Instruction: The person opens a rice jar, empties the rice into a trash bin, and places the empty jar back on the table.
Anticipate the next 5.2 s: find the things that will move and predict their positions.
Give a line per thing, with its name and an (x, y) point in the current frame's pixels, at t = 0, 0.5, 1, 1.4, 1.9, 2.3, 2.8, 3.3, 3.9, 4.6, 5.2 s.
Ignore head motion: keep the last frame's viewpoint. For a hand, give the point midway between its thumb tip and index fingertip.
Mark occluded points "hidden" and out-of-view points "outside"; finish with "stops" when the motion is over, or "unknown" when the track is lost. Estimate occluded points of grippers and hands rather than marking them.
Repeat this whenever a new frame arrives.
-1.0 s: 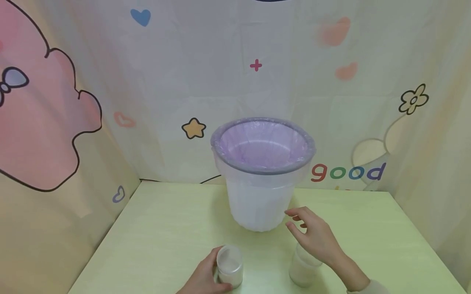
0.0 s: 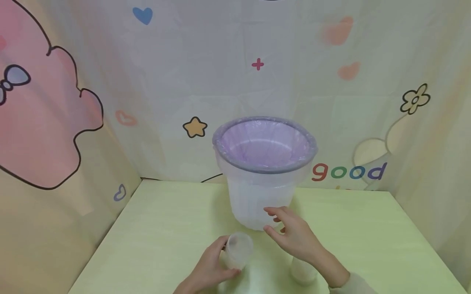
round clear jar lid: (240, 245) (250, 239) (252, 237) (253, 238) (253, 243) (252, 244) (254, 238) (254, 240) (252, 240) (253, 242) (251, 246)
left hand: (239, 247) (244, 241) (246, 241) (246, 242) (249, 245) (247, 245) stops
right hand: (264, 215) (251, 223) (247, 228) (246, 232) (245, 240) (245, 238) (249, 226) (247, 233) (243, 234) (247, 236) (246, 240)

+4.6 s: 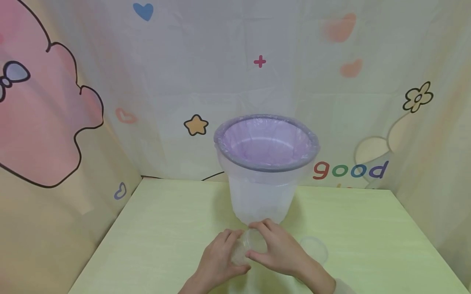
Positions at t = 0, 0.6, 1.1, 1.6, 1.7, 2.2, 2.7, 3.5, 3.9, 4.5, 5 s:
small clear plastic rice jar: (242, 249) (241, 252) (239, 253) (234, 248) (232, 246) (222, 239) (219, 237) stops
round clear jar lid: (255, 240) (253, 245) (252, 247) (257, 243) (258, 243) (255, 263) (253, 277) (255, 274) stops
left hand: (246, 243) (246, 244) (244, 244) (236, 243) (234, 242) (225, 236) (221, 234) stops
right hand: (249, 234) (248, 239) (247, 242) (251, 236) (251, 237) (248, 257) (248, 268) (249, 266) (250, 265) (248, 265) (245, 261)

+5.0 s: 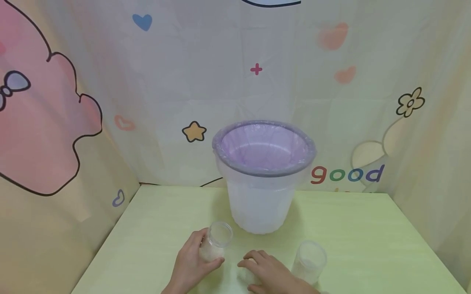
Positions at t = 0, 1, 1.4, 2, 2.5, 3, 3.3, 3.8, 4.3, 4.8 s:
small clear plastic rice jar: (216, 242) (209, 226) (205, 220) (203, 205) (201, 191) (199, 176) (198, 162) (199, 143) (205, 129) (214, 126)
left hand: (219, 239) (213, 224) (209, 218) (206, 204) (204, 192) (202, 178) (201, 166) (201, 148) (205, 134) (214, 130)
right hand: (244, 267) (270, 202) (290, 164) (307, 135) (309, 139) (304, 142) stops

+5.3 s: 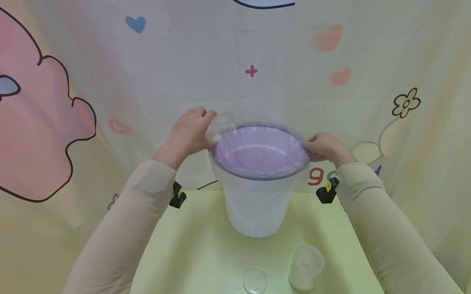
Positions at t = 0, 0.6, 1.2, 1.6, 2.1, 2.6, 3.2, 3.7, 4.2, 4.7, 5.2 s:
small clear plastic rice jar: (219, 130) (227, 132) (228, 138) (230, 141) (233, 142) (234, 142) (235, 142) (236, 144) (240, 142) (242, 143) (240, 138)
left hand: (217, 130) (226, 132) (229, 137) (230, 133) (233, 132) (234, 133) (235, 134) (240, 135) (249, 135) (249, 141) (249, 139)

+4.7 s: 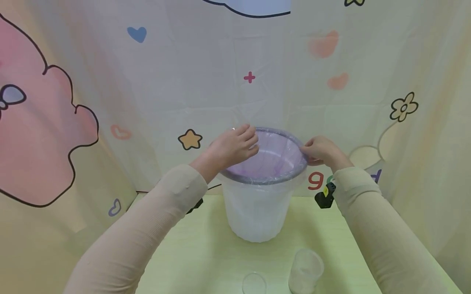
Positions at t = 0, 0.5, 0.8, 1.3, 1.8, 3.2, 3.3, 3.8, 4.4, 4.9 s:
small clear plastic rice jar: (240, 147) (238, 142) (240, 151) (236, 132) (239, 146) (188, 138) (184, 145) (178, 176) (187, 209) (189, 219)
left hand: (247, 146) (246, 144) (247, 151) (244, 133) (245, 147) (189, 142) (185, 147) (182, 178) (190, 207) (193, 216)
right hand: (298, 151) (298, 151) (298, 151) (298, 151) (298, 151) (299, 149) (299, 149) (299, 148) (306, 151) (296, 176)

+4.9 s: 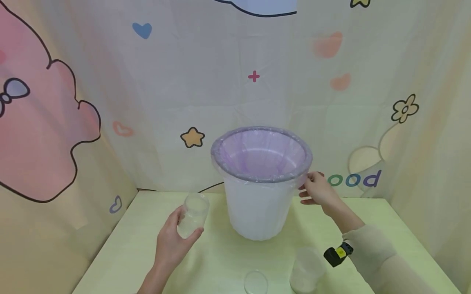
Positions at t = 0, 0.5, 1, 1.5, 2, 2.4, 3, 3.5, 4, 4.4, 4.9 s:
small clear plastic rice jar: (193, 216) (195, 226) (196, 233) (198, 237) (198, 242) (201, 245) (204, 248) (209, 261) (209, 266) stops
left hand: (197, 213) (200, 222) (201, 228) (202, 232) (204, 238) (206, 241) (210, 244) (213, 256) (214, 261) (213, 259) (210, 254)
right hand: (300, 175) (276, 205) (248, 242) (244, 264) (242, 277) (243, 281) (248, 273) (246, 279) (246, 279) (242, 279) (246, 273)

